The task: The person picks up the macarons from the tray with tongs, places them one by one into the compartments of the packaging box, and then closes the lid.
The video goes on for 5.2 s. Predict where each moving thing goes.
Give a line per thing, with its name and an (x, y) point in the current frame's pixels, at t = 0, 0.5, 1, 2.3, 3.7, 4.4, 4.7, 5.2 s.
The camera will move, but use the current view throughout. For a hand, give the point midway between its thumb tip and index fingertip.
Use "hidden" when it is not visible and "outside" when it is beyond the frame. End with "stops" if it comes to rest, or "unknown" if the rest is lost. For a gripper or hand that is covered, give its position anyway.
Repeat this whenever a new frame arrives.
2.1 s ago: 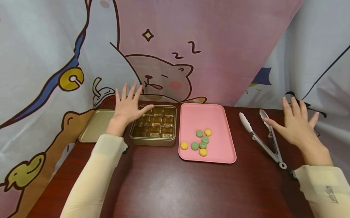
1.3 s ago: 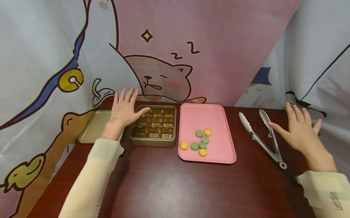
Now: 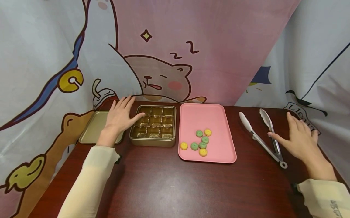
left hand: (143, 105) (142, 107) (141, 110) (141, 121) (140, 129) unknown
right hand: (284, 122) (282, 126) (281, 129) (280, 135) (274, 140) stops

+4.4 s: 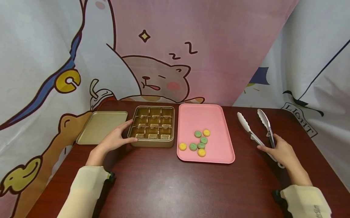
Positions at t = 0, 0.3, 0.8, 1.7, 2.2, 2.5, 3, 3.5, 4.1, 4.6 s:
white-tipped metal tongs: (264, 137) (263, 138) (263, 138) (263, 136) (262, 136) (261, 136) (259, 137) (256, 137) (250, 139) (246, 140)
right hand: (270, 141) (270, 142) (271, 141) (273, 139) (273, 140) (272, 140) (270, 140) (267, 141) (259, 142) (254, 143)

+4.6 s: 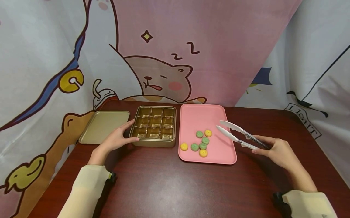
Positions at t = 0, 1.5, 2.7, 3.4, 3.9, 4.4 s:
white-tipped metal tongs: (248, 140) (240, 142) (239, 142) (238, 141) (235, 141) (231, 140)
yellow macaron: (208, 133) (208, 133) (208, 133) (208, 132) (203, 131) (199, 131)
right hand: (257, 144) (249, 145) (248, 145) (248, 144) (245, 143) (241, 142)

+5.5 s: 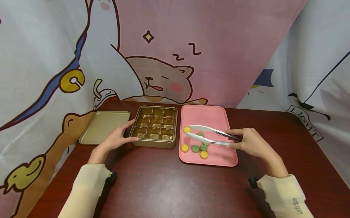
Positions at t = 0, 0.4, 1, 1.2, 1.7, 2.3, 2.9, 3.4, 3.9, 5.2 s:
white-tipped metal tongs: (220, 138) (215, 137) (209, 138) (206, 137) (202, 136) (200, 137) (205, 135) (211, 135) (215, 136) (224, 139)
yellow macaron: (187, 130) (183, 130) (177, 130) (175, 131) (171, 132) (165, 138) stops
right hand: (230, 140) (226, 139) (220, 139) (217, 139) (213, 139) (211, 139) (216, 138) (222, 138) (225, 138) (233, 141)

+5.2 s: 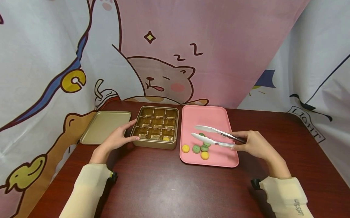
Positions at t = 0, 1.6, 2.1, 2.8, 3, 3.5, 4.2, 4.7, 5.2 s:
white-tipped metal tongs: (225, 140) (228, 141) (228, 142) (228, 143) (227, 143) (227, 143) (227, 142) (231, 145) (236, 147)
right hand: (234, 142) (237, 144) (237, 145) (237, 146) (237, 146) (237, 145) (237, 146) (242, 149) (247, 151)

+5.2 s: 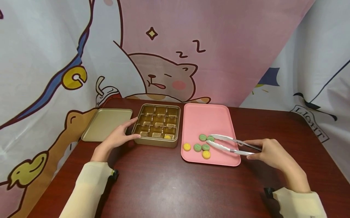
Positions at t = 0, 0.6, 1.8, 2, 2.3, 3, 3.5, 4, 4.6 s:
white-tipped metal tongs: (238, 147) (239, 146) (231, 140) (229, 138) (226, 136) (214, 130) (207, 128) (202, 126) (200, 126)
green macaron: (211, 139) (211, 137) (202, 130) (201, 130) (197, 127) (187, 124) (181, 122) (176, 121) (175, 121)
right hand: (249, 151) (250, 149) (242, 142) (240, 141) (237, 138) (227, 133) (219, 130) (213, 128) (210, 128)

